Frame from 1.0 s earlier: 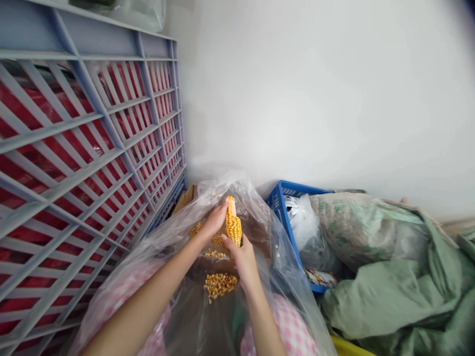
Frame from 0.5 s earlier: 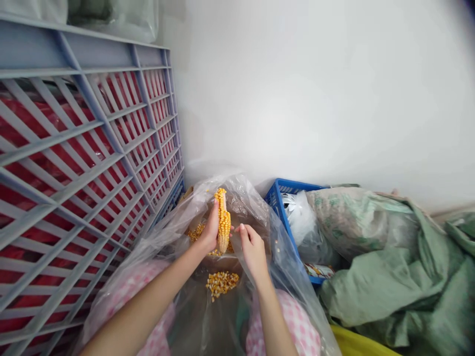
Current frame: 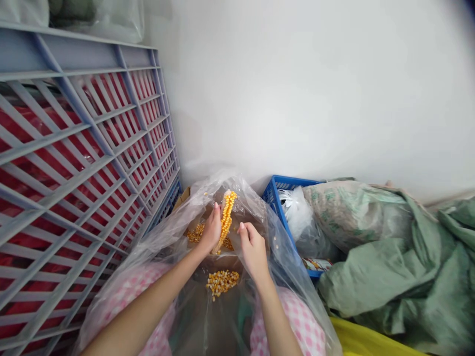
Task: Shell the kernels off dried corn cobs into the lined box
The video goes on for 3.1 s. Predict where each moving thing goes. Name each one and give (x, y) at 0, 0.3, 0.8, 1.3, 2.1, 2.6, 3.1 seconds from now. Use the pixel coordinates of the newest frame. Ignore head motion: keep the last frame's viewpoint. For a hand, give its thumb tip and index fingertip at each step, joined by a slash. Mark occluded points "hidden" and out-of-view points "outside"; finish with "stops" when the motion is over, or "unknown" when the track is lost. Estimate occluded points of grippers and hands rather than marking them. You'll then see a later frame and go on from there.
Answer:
partly shelled yellow corn cob: (226, 220) (229, 220) (238, 221) (227, 233) hidden hidden (223, 227)
right hand: (242, 225)/(238, 236) (240, 226)/(238, 241) (243, 231)/(242, 245) (239, 229)/(236, 239) (235, 223)/(233, 231) stops

